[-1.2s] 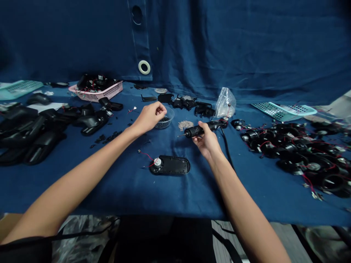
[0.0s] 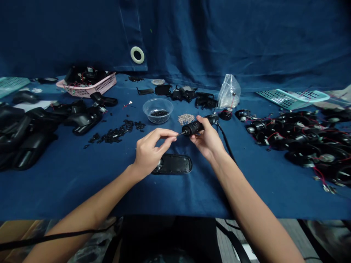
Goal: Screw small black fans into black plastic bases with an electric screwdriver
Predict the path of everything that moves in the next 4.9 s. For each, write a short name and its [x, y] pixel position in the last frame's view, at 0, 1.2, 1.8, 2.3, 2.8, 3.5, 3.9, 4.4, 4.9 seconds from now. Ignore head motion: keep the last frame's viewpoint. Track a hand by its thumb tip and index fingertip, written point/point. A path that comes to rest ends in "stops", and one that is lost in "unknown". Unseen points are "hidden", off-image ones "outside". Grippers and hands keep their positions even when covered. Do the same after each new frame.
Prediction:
black electric screwdriver: [199, 126] [210, 122] [204, 103] [193, 104] [187, 106] [178, 110] [181, 110] [180, 109] [215, 131]
black plastic base with fan fitted: [172, 164] [171, 164] [178, 161] [178, 161] [176, 160] [175, 160] [175, 160] [176, 160] [175, 157]
left hand: [174, 138]/[176, 136] [168, 166]/[168, 145] [172, 175]/[174, 153] [172, 176]/[172, 155] [172, 175]/[172, 152] [173, 176]/[171, 154] [172, 176]/[171, 154] [172, 176]/[171, 155] [160, 170]/[164, 143]
right hand: [197, 116]/[197, 123] [217, 111]/[210, 117] [185, 110]/[188, 117] [174, 122]/[177, 117] unknown

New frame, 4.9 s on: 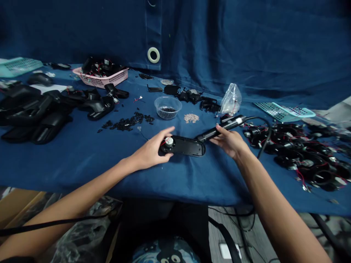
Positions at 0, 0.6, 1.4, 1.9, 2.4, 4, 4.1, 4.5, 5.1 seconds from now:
black electric screwdriver: [218, 129] [207, 138] stops
black plastic base with fan fitted: [183, 147] [182, 140] [78, 54] [101, 65] [96, 64] [96, 64] [96, 64] [96, 64] hidden
small black fan with red wires: hidden hidden hidden hidden [231, 102] hidden hidden [231, 111] [195, 147]
left hand: [171, 155]/[176, 132] [171, 134]/[171, 138] [93, 49]/[68, 38] [107, 56]/[87, 46] [109, 55]/[86, 42] [138, 126]/[140, 122] [138, 128]/[140, 124] [140, 130]/[142, 126] [201, 157]/[202, 136]
right hand: [215, 125]/[217, 129] [198, 141]/[193, 140] [195, 132]/[192, 129] [201, 127]/[198, 127] [209, 129]/[205, 132] unknown

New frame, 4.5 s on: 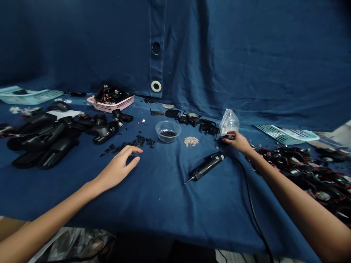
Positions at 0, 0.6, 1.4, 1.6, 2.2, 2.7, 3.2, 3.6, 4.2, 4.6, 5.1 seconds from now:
small black fan with red wires: [229, 137] [193, 179] [184, 192] [182, 194] [175, 192] [174, 176] [177, 176] [172, 192] stops
black plastic base: [157, 113] [157, 113] [157, 113] [157, 113] [157, 113] [157, 113] [145, 99] [146, 126] [149, 187] [153, 188] [153, 192]
left hand: [139, 158]/[142, 152] [200, 189]/[199, 167] [188, 200]/[186, 177] [186, 202]/[183, 178] [171, 191]/[173, 168] [157, 108]/[153, 114] [151, 99]/[147, 100] [160, 184]/[155, 185] [152, 202]/[160, 186] [155, 203]/[161, 191] [156, 206]/[159, 196]
right hand: [223, 139]/[228, 134] [194, 166]/[191, 162] [200, 188]/[197, 188] [196, 188]/[192, 187] [186, 195]/[181, 187] [178, 194]/[178, 187] [188, 197]/[181, 175] [176, 196]/[175, 178] [174, 194]/[169, 184] [172, 195]/[168, 183] [171, 198]/[169, 187]

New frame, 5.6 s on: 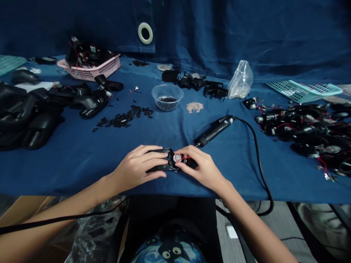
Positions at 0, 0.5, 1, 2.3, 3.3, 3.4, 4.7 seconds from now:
black electric screwdriver: [213, 131] [213, 131] [213, 131] hidden [240, 89] [238, 85] [227, 101]
small black fan with red wires: [176, 160] [177, 160] [177, 161] [160, 152] [165, 151] stops
black plastic base: [158, 160] [161, 160] [161, 161] [178, 164] [182, 151] stops
left hand: [164, 173]/[167, 164] [167, 173]/[170, 164] [167, 173]/[170, 164] [170, 151]/[161, 147] [175, 164]/[174, 143] [174, 151]/[174, 133] [168, 100]/[169, 102]
right hand: [179, 165]/[175, 156] [179, 165]/[175, 155] [173, 176]/[170, 150] unknown

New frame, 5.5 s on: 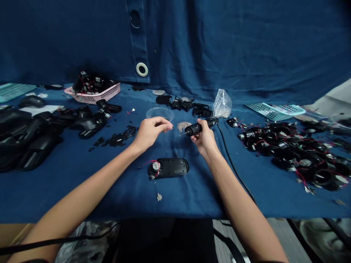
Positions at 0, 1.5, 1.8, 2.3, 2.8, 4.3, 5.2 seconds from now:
black electric screwdriver: [201, 126] [190, 130] [191, 130] [190, 131] [228, 115] [191, 116] [186, 117]
small black fan with red wires: [155, 169] [155, 169] [155, 169] [155, 169] [159, 166] [165, 165] [165, 164]
black plastic base: [171, 167] [171, 167] [171, 167] [171, 167] [175, 167] [179, 165] [179, 165]
left hand: [170, 126]/[171, 127] [171, 134]/[170, 134] [167, 133]/[169, 133] [172, 136]/[170, 131] [167, 176]/[169, 159] [174, 174]/[172, 159] [174, 173]/[170, 161]
right hand: [198, 119]/[197, 126] [190, 121]/[184, 129] [189, 121]/[184, 128] [190, 122]/[184, 129] [217, 115]/[219, 114] [170, 128]/[174, 127] [169, 128]/[171, 132]

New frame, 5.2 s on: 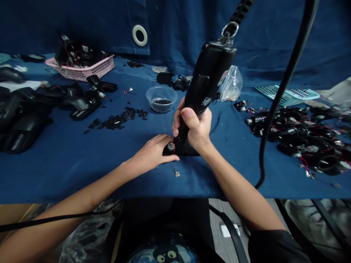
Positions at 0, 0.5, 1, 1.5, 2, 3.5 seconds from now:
black electric screwdriver: [202, 89] [203, 89] [224, 109] [216, 93] [207, 91] [210, 119]
small black fan with red wires: [170, 148] [170, 148] [170, 149] [171, 148] [171, 148] [162, 138]
black plastic base: [185, 149] [185, 149] [185, 150] [185, 149] [186, 150] [180, 132]
left hand: [179, 158]/[175, 145] [179, 157]/[174, 145] [176, 160]/[179, 141] [177, 159]/[178, 141] [177, 159]/[177, 142] [169, 133]/[166, 124]
right hand: [181, 103]/[180, 111] [182, 106]/[181, 112] [243, 86]/[225, 101] [206, 91]/[195, 104] [188, 100]/[187, 110] [190, 135]/[183, 130]

